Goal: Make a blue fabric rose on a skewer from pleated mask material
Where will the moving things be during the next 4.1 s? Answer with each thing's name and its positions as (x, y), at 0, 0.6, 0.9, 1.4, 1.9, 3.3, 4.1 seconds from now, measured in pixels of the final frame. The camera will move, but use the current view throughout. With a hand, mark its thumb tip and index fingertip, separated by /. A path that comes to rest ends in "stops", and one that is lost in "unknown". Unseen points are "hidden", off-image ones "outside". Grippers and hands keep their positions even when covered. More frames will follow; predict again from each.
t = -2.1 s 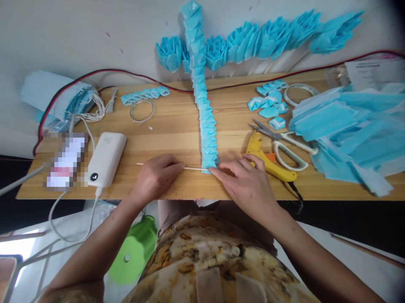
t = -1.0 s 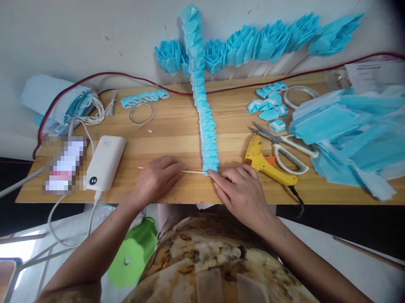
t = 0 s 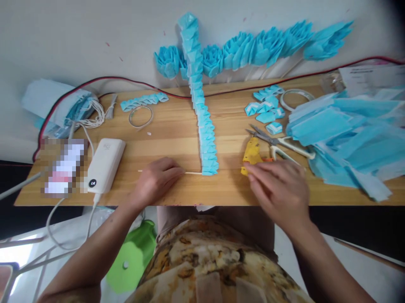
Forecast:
yellow hot glue gun: (256, 157) (256, 157) (254, 159) (349, 133) (252, 100) (244, 72) (233, 81)
right hand: (250, 175)/(242, 167) (274, 167)/(270, 143) (260, 171)/(254, 149) (299, 145)/(295, 134) (244, 115)/(236, 115) (239, 67)/(234, 69) (220, 97)/(220, 80)

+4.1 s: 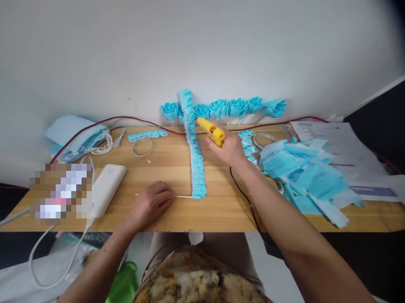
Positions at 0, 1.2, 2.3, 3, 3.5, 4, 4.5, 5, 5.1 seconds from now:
yellow hot glue gun: (213, 131) (218, 137) (214, 139) stops
right hand: (207, 138)/(207, 126) (211, 141)/(214, 151) (208, 144)/(214, 155) (207, 145)/(215, 155) (208, 141)/(210, 151) (211, 142)/(215, 153) (210, 144)/(217, 155) (210, 145)/(220, 156) (210, 145)/(220, 156)

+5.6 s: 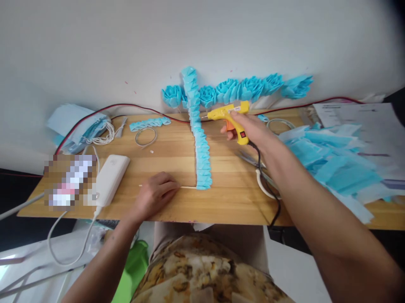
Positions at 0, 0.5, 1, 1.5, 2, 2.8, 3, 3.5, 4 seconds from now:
yellow hot glue gun: (232, 115) (245, 140) (229, 126) (224, 134) (225, 134) (226, 135) (226, 135) (226, 136) (238, 129)
right hand: (226, 111)/(224, 129) (246, 133)/(238, 148) (221, 122)/(220, 134) (217, 131)/(220, 149) (216, 132)/(224, 152) (222, 131)/(223, 151) (220, 131)/(225, 151) (218, 133)/(228, 153) (234, 123)/(234, 138)

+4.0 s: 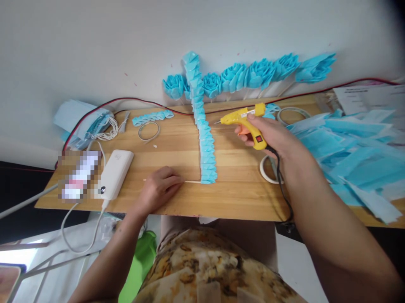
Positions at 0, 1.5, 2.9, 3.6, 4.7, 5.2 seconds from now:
yellow hot glue gun: (246, 119) (232, 130) (234, 133) (240, 135) (240, 139) (239, 143)
right hand: (241, 112)/(241, 129) (224, 139)/(240, 149) (227, 143)/(243, 152) (235, 141)/(233, 152) (235, 148)/(241, 159) (235, 151)/(243, 164)

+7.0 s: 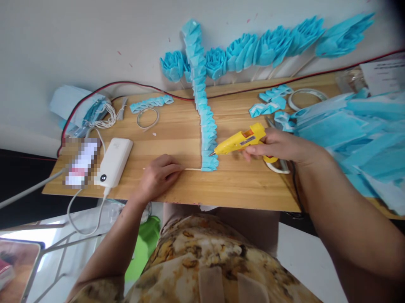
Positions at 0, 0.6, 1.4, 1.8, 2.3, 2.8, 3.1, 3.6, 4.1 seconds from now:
yellow hot glue gun: (246, 141) (245, 147) (246, 140) (246, 137) (245, 137) (266, 112) (250, 120) (247, 128) (247, 128)
wooden skewer: (179, 169) (179, 168) (180, 166) (180, 159) stops
left hand: (179, 168)/(184, 170) (179, 167)/(183, 169) (178, 166)/(185, 167) (183, 159)/(186, 162) stops
right hand: (243, 151)/(249, 161) (245, 159)/(245, 166) unknown

